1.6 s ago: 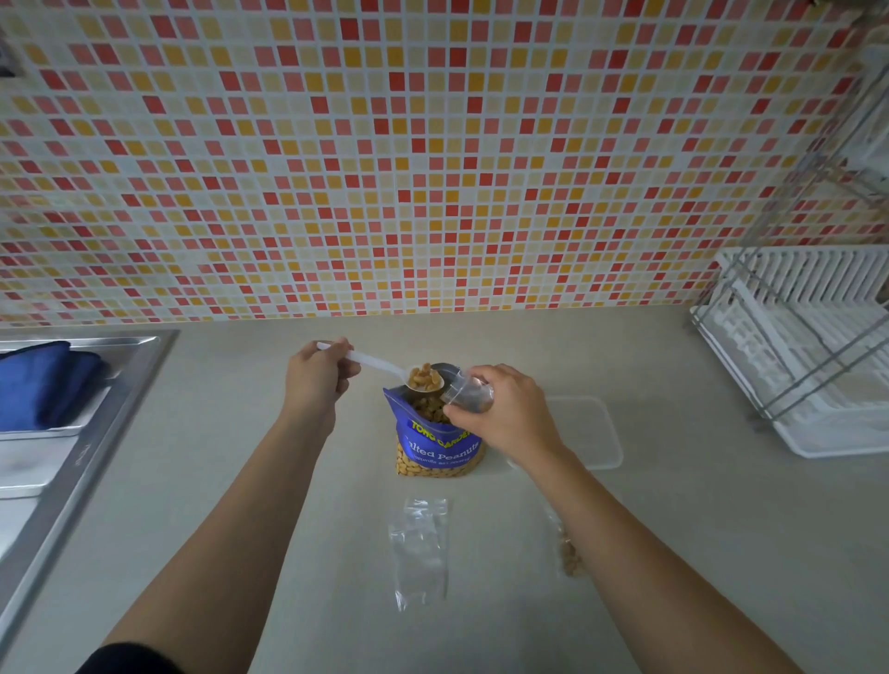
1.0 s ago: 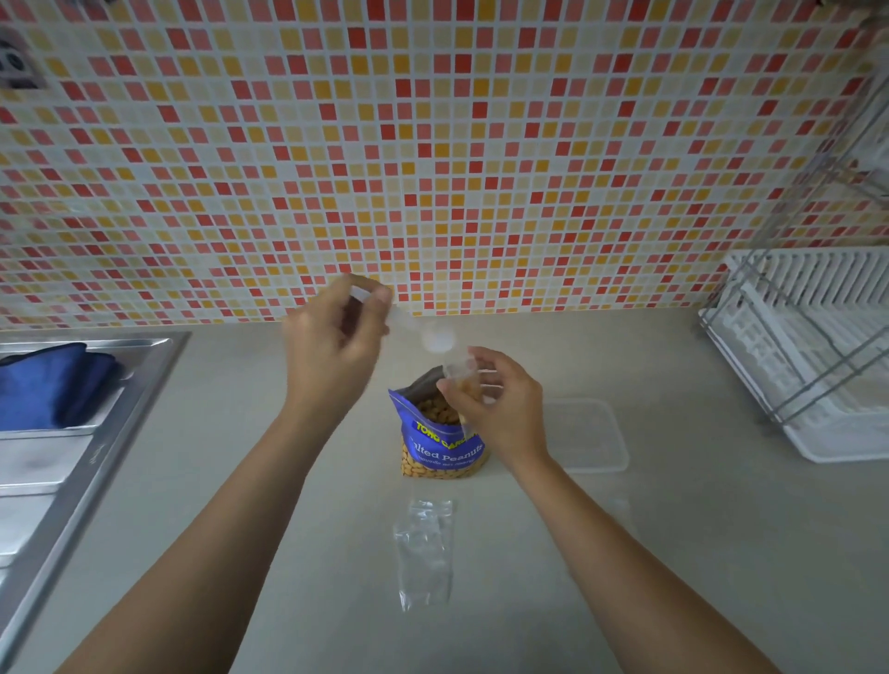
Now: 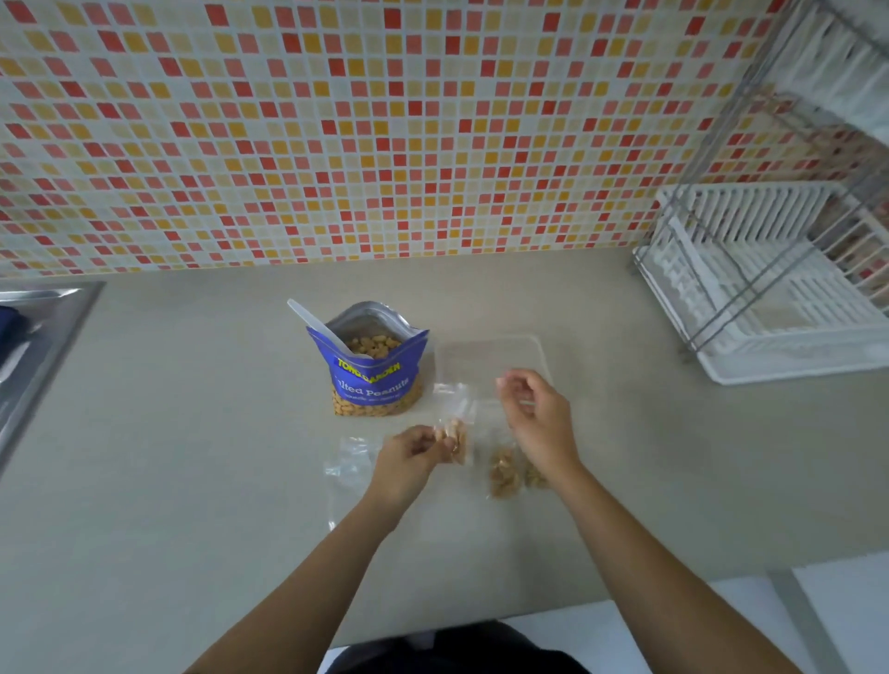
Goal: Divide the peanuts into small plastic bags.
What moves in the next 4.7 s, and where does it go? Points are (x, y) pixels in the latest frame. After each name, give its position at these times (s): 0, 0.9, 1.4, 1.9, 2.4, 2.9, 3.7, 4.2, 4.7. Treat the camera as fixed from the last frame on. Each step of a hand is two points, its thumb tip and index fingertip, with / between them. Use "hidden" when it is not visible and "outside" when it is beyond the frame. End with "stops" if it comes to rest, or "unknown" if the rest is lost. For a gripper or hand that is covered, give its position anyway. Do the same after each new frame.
small clear zip bag: (453, 428) (449, 445) (461, 466) stops
small clear zip bag: (347, 484) (347, 484) (347, 484) (315, 494) (310, 445) (295, 396) (360, 346) (397, 353) (377, 372)
left hand: (453, 441)/(449, 450) (381, 494)/(381, 468) (342, 508)/(339, 502) (326, 480)/(329, 466) (319, 431)/(324, 423) (307, 374)/(318, 372) (343, 336)/(351, 331) (354, 343)/(367, 342) (336, 355)/(352, 352)
right hand: (497, 382)/(499, 379) (432, 466)/(429, 454) (365, 481)/(369, 461) (358, 477)/(355, 462) (366, 422)/(378, 403) (364, 374)/(390, 339) (429, 327)/(443, 305) (444, 336)/(457, 315) (438, 363)/(452, 321)

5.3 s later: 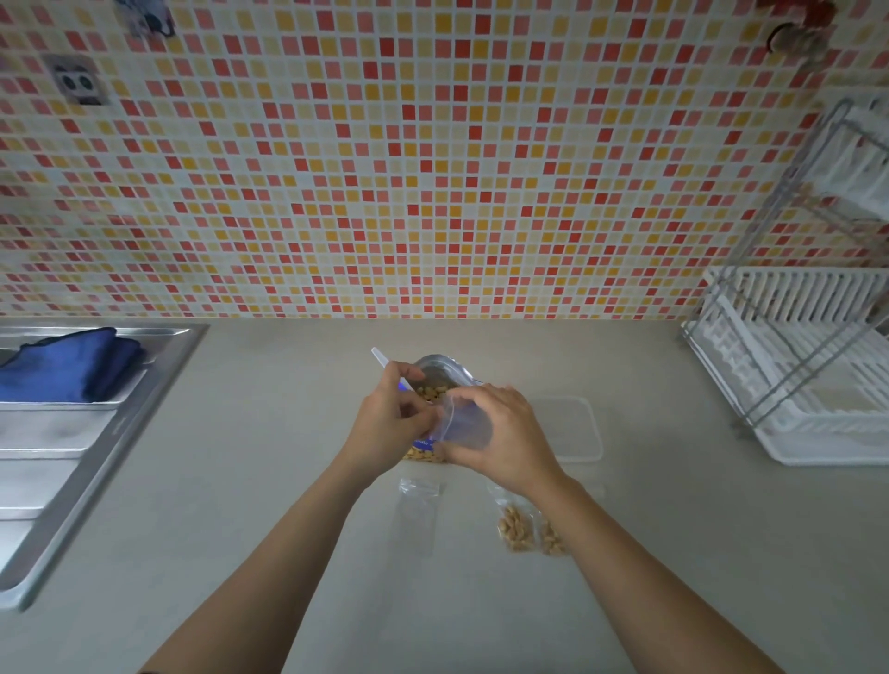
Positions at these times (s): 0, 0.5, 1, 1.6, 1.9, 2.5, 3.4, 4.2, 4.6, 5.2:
white plastic spoon: (383, 360) (401, 379) (408, 359) (413, 381) (409, 385) (390, 336) (412, 378) (395, 368) (383, 348) (393, 302)
small clear zip bag: (463, 422) (481, 401) (473, 398) (476, 398) (482, 390) (456, 372) (479, 389) (483, 378) (460, 375) (449, 368)
left hand: (440, 406)/(425, 380) (395, 351)/(381, 362) (412, 338)/(414, 334) (383, 364)/(397, 369) (367, 369)/(379, 370) (347, 316)/(355, 316) (392, 362)/(406, 371) (360, 360)/(370, 360) (344, 337)/(354, 335) (386, 291)/(390, 296)
right hand: (431, 442)/(445, 395) (455, 414)/(470, 383) (449, 412)/(462, 385) (451, 413)/(465, 386) (455, 393)/(477, 369) (431, 384)/(454, 355) (453, 382)/(471, 368) (456, 387)/(478, 358) (440, 389)/(458, 361) (422, 371)/(445, 348)

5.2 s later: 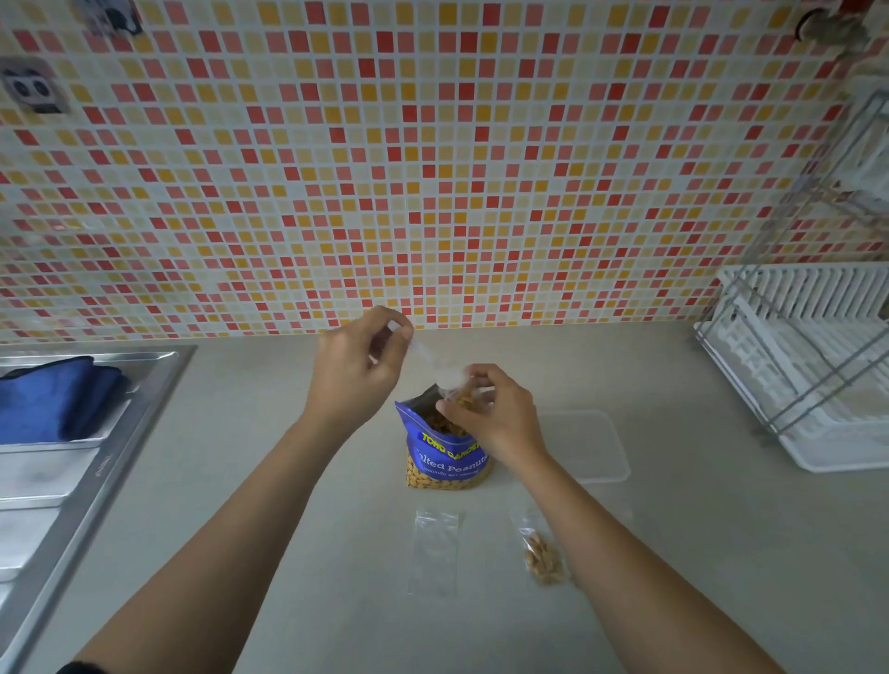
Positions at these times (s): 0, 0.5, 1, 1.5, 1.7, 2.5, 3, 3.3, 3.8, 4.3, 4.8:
white plastic spoon: (421, 349) (413, 420) (413, 420) (413, 420) (413, 420) (413, 420) (413, 420) (413, 420) (429, 416) (443, 412) (455, 408)
small clear zip bag: (469, 399) (504, 432) (502, 527) (499, 557) stops
small clear zip bag: (435, 553) (435, 553) (435, 553) (435, 553) (444, 547) (459, 538) (510, 481) (495, 438) (490, 423) (500, 410) (502, 418)
left hand: (401, 322)/(405, 328) (410, 394)/(398, 369) (489, 554)/(500, 554) (451, 538)/(444, 526) (414, 529)/(419, 503) (422, 494)/(420, 475) (445, 447)/(454, 438) (435, 414)/(451, 414) (438, 404)/(450, 409) (441, 377)/(436, 362) (446, 384)/(442, 387)
right hand: (440, 402)/(462, 374) (487, 407)/(521, 414) (511, 503)/(513, 498) (508, 521)/(502, 504) (463, 534)/(461, 514) (466, 499)/(480, 488) (506, 449)/(526, 421) (510, 416)/(527, 379) (454, 438)/(463, 384) (460, 425)/(471, 386) (463, 431)/(476, 398)

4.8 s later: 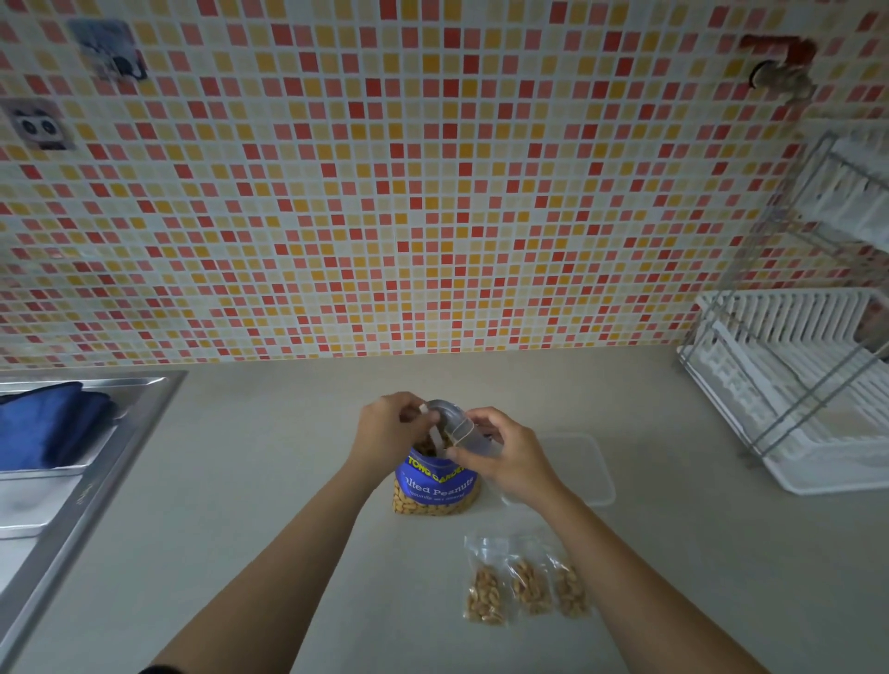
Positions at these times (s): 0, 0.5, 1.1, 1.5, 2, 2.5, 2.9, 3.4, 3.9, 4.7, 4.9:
white plastic spoon: (433, 429) (400, 430) (423, 435) (396, 428) (398, 384) (433, 426) (427, 437) (398, 430) (393, 430) (420, 379) (411, 357)
small clear zip bag: (472, 436) (474, 437) (487, 434) (495, 433) (463, 422) (491, 436) (499, 445) (501, 438) (492, 434) (458, 415) (466, 414)
left hand: (431, 407)/(427, 410) (380, 396)/(384, 406) (391, 418)/(401, 423) (354, 409)/(360, 413) (369, 349)/(376, 358) (422, 408)/(425, 416) (401, 413)/(416, 430) (357, 411)/(368, 416) (347, 411)/(356, 414) (405, 351)/(407, 361) (371, 328)/(378, 337)
right hand: (446, 454)/(460, 421) (451, 455)/(463, 421) (465, 436)/(476, 411) (468, 445)/(484, 404) (433, 434)/(451, 399) (466, 425)/(482, 405) (472, 440)/(487, 414) (472, 438)/(490, 403) (462, 441)/(484, 400) (433, 423)/(456, 391) (439, 418)/(462, 387)

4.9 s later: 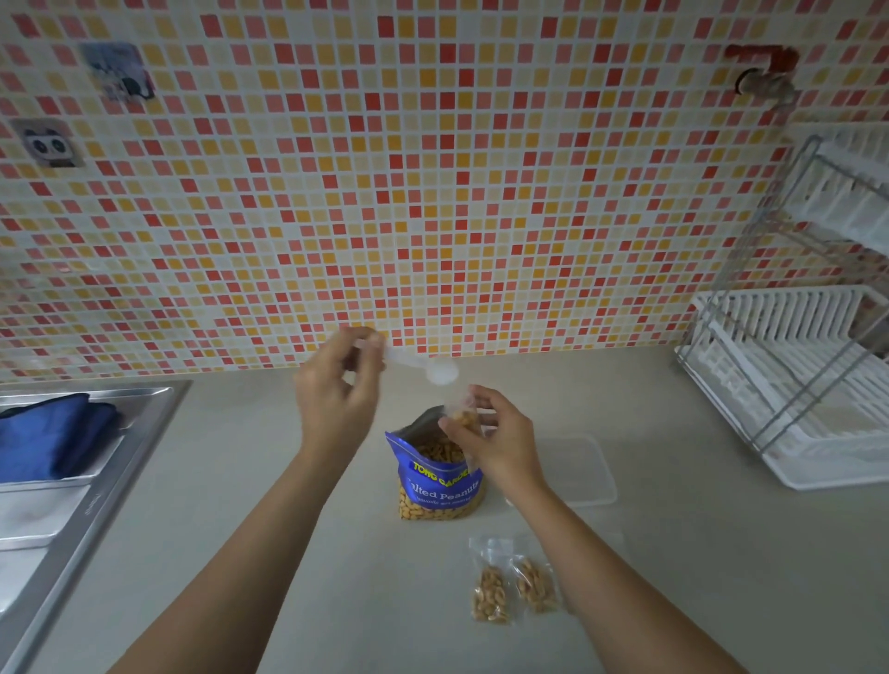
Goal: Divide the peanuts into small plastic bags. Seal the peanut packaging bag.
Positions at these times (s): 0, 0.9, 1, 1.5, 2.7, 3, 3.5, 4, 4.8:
white plastic spoon: (414, 360) (408, 437) (408, 437) (408, 437) (345, 436) (374, 500) (364, 505) (366, 512) (366, 512)
small clear zip bag: (468, 416) (446, 540) (440, 576) (448, 578) stops
left hand: (375, 333)/(382, 341) (446, 570)/(447, 571) (441, 587)/(443, 593) (439, 614)/(443, 588) (333, 460)/(339, 456) (363, 534)/(362, 530) (370, 507)/(360, 482) (397, 439)/(405, 431) (477, 442)/(471, 441)
right hand: (442, 420)/(464, 389) (465, 525)/(476, 510) (483, 548)/(484, 533) (487, 621)/(483, 587) (494, 444)/(485, 427) (494, 445)/(487, 428) (494, 448)/(491, 423) (495, 448)/(493, 438) (496, 444)/(491, 442)

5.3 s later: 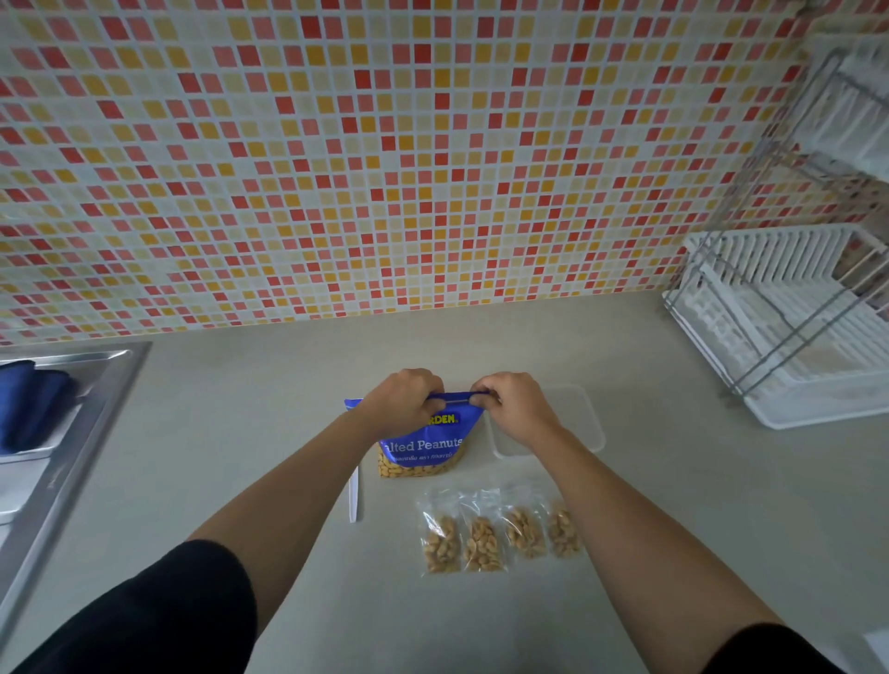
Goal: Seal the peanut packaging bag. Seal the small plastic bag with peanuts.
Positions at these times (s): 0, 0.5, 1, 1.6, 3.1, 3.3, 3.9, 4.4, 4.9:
small clear zip bag: (482, 534) (482, 534) (482, 534) (482, 534) (482, 534) (482, 534) (482, 534) (484, 525) (493, 511)
small clear zip bag: (440, 534) (440, 534) (440, 534) (440, 534) (451, 515) (436, 519) (441, 549) stops
left hand: (440, 396)/(436, 396) (386, 400)/(382, 398) (369, 403)/(369, 395) (413, 504)/(408, 486) (425, 496)/(419, 504) (438, 521)/(429, 512) (424, 531)/(400, 506) (471, 521)/(466, 496) (484, 488)/(487, 486)
right hand: (474, 396)/(470, 395) (475, 395)/(472, 393) (473, 398)/(469, 393) (457, 496)/(455, 481) (469, 489)/(465, 496) (459, 490)/(456, 493) (483, 513)/(489, 484) (489, 501)/(490, 497) (499, 480)/(496, 485)

